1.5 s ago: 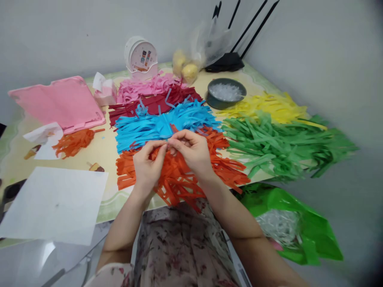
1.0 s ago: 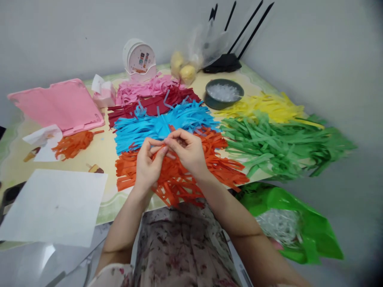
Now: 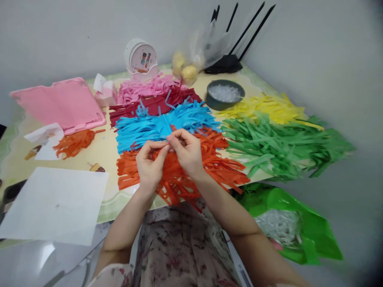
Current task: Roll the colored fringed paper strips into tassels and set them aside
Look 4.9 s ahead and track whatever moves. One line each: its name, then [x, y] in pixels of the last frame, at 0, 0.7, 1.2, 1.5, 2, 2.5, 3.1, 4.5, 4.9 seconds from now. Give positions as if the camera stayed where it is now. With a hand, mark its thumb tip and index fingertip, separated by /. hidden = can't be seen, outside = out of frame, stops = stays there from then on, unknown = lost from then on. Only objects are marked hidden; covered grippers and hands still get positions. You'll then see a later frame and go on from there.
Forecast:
orange paper tassel: [169, 163] [165, 164] [165, 172] hidden [94, 201] [44, 200] [67, 202] stops
blue fringed paper strip: [161, 125] [161, 125] [161, 125] [161, 125] [161, 125] [161, 125] [161, 125] [169, 117] [159, 113]
left hand: [172, 144]/[166, 147] [170, 145]/[166, 146] [173, 147]/[169, 143] [167, 146]/[164, 143] [108, 156]/[106, 149] [94, 173]/[94, 173] [166, 137]/[167, 130] [162, 118]/[162, 116] [146, 106]/[147, 104]
right hand: [166, 137]/[169, 142] [167, 143]/[168, 144] [171, 141]/[173, 146] [174, 137]/[175, 143] [173, 148]/[168, 145] [176, 135]/[175, 137] [185, 129]/[185, 130] [172, 133]/[168, 128] [167, 135]/[165, 120]

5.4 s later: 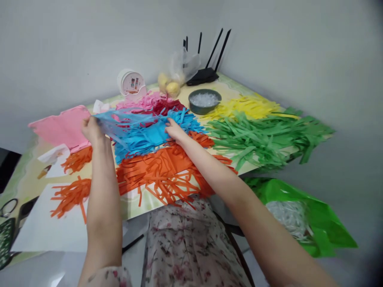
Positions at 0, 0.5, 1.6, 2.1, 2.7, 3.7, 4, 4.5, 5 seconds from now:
blue fringed paper strip: [123, 122] hidden [156, 144] [160, 145] [162, 145] [165, 144] [163, 145] [162, 145] [158, 148]
right hand: [165, 130]/[165, 119] [154, 132]/[150, 123] [183, 132]/[171, 139] [169, 143]/[165, 136] [170, 143]/[174, 143] [171, 145]/[183, 142] [170, 144]/[178, 142] [171, 145]/[177, 141] [170, 142]/[170, 142]

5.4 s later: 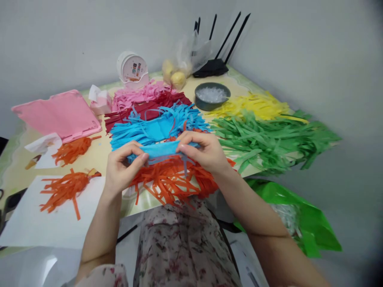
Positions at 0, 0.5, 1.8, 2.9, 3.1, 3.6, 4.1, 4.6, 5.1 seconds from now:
blue fringed paper strip: [162, 149] [163, 153] [163, 155] [154, 156] [155, 151] [134, 149] [144, 148] [148, 153] [149, 161]
left hand: [147, 155]/[145, 163] [152, 156]/[144, 156] [152, 162]/[153, 164] [148, 154]/[153, 152] [150, 148]/[154, 144] [114, 129]/[115, 133] [137, 135]/[134, 135] [145, 137]/[144, 139] unknown
right hand: [178, 148]/[178, 153] [177, 150]/[175, 149] [176, 154]/[174, 157] [153, 162]/[151, 160] [151, 151]/[150, 149] [195, 88]/[195, 93] [195, 80]/[195, 79] [156, 129]/[152, 131] [124, 153]/[121, 155]

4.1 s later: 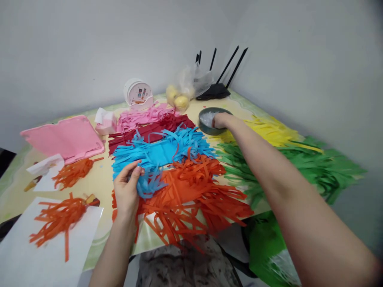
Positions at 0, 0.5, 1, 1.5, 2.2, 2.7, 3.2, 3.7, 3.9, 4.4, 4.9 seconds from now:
blue fringed paper strip: [147, 180] [151, 186] [152, 191] [153, 195] [153, 198] [153, 200] [155, 191] [157, 192] [158, 192] [161, 198] [161, 198]
left hand: [140, 166]/[138, 164] [149, 168]/[147, 169] unknown
right hand: [199, 107]/[200, 105] [160, 160]/[156, 162] [126, 183]/[122, 184] [56, 266]/[56, 269] [56, 231]/[59, 232] [160, 182]/[162, 175] [166, 177]/[166, 176] [164, 177]/[168, 178] [165, 176]/[168, 178] [165, 177]/[166, 183] [167, 176]/[173, 185]

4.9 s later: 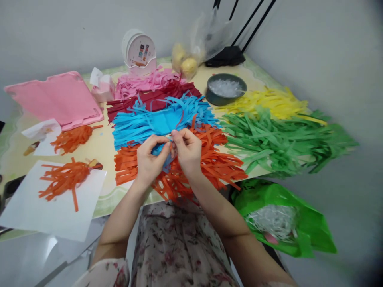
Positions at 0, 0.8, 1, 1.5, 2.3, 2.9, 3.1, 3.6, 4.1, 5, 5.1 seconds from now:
blue fringed paper strip: [163, 156] [161, 159] [161, 158] [158, 161] [160, 160] [155, 163] [80, 143] [60, 145] [74, 146] stops
blue fringed paper strip: [164, 121] [164, 121] [164, 121] [164, 121] [164, 121] [164, 121] [164, 121] [164, 121] [164, 121] [164, 106] [160, 101]
left hand: [170, 143]/[171, 146] [167, 142]/[166, 142] [167, 142]/[165, 143] [169, 141]/[165, 143] [171, 144]/[167, 139] [165, 140]/[163, 138] [66, 116]/[53, 114] [93, 135]/[91, 135] [163, 133]/[165, 127] [155, 111]/[156, 108] [147, 105]/[149, 102]
right hand: [172, 132]/[175, 146] [167, 136]/[169, 141] [168, 134]/[170, 138] [165, 138]/[166, 141] [170, 135]/[175, 137] [172, 129]/[176, 134] [175, 133]/[174, 125] [227, 80]/[227, 86] [174, 130]/[170, 127] [173, 111]/[169, 101] [168, 110]/[162, 98]

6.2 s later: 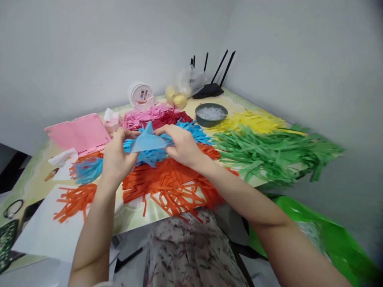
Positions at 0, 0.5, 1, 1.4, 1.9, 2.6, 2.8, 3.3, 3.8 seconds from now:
blue fringed paper strip: [148, 143] [165, 145] [166, 146] [170, 149] [169, 149] [167, 151] stops
left hand: [138, 146]/[136, 140] [143, 150]/[150, 146] [162, 151]/[158, 142] [161, 153]/[154, 159] [155, 154]/[153, 148] [155, 156]/[148, 155] [156, 156]/[151, 155] [151, 154]/[150, 154] [154, 155]/[152, 156]
right hand: [164, 144]/[153, 138] [200, 139]/[183, 144] [183, 144]/[181, 148] [181, 147]/[188, 149] [182, 147]/[181, 144] [179, 150]/[176, 146] [178, 149]/[180, 148] [179, 148]/[176, 148] [177, 148]/[176, 147]

